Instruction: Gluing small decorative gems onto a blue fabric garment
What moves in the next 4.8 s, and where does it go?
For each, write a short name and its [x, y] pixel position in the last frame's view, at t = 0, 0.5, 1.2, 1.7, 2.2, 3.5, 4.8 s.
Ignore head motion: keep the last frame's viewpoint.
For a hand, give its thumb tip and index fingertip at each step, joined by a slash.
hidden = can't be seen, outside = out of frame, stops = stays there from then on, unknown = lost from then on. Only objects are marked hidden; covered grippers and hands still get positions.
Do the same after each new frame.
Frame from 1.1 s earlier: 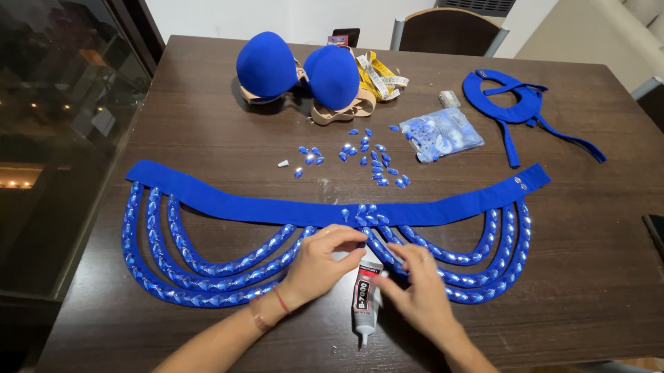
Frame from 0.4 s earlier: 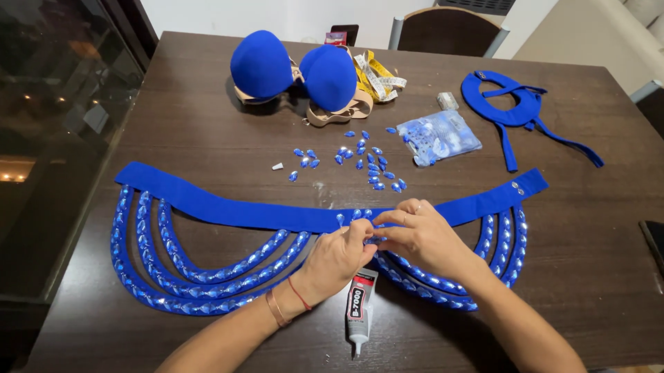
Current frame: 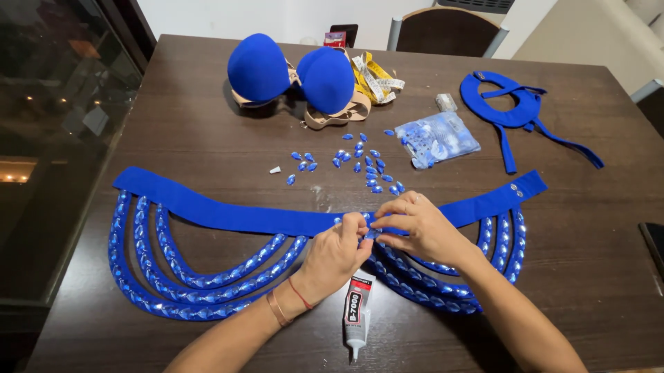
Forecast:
small blue teardrop gem: [371, 234] [371, 231] [380, 218] [376, 216] [376, 217] [373, 218] [367, 218]
left hand: [368, 240]/[362, 227] [366, 238]/[362, 229] [333, 228]/[332, 213] [330, 232]/[328, 219] [333, 234]/[329, 220] [333, 230]/[327, 220] [352, 240]/[356, 224]
right hand: [375, 237]/[375, 227] [373, 238]/[373, 224] [384, 221]/[384, 211] [380, 222]/[378, 212] [380, 223]/[376, 212] [375, 216]/[380, 216] [376, 218]/[372, 213]

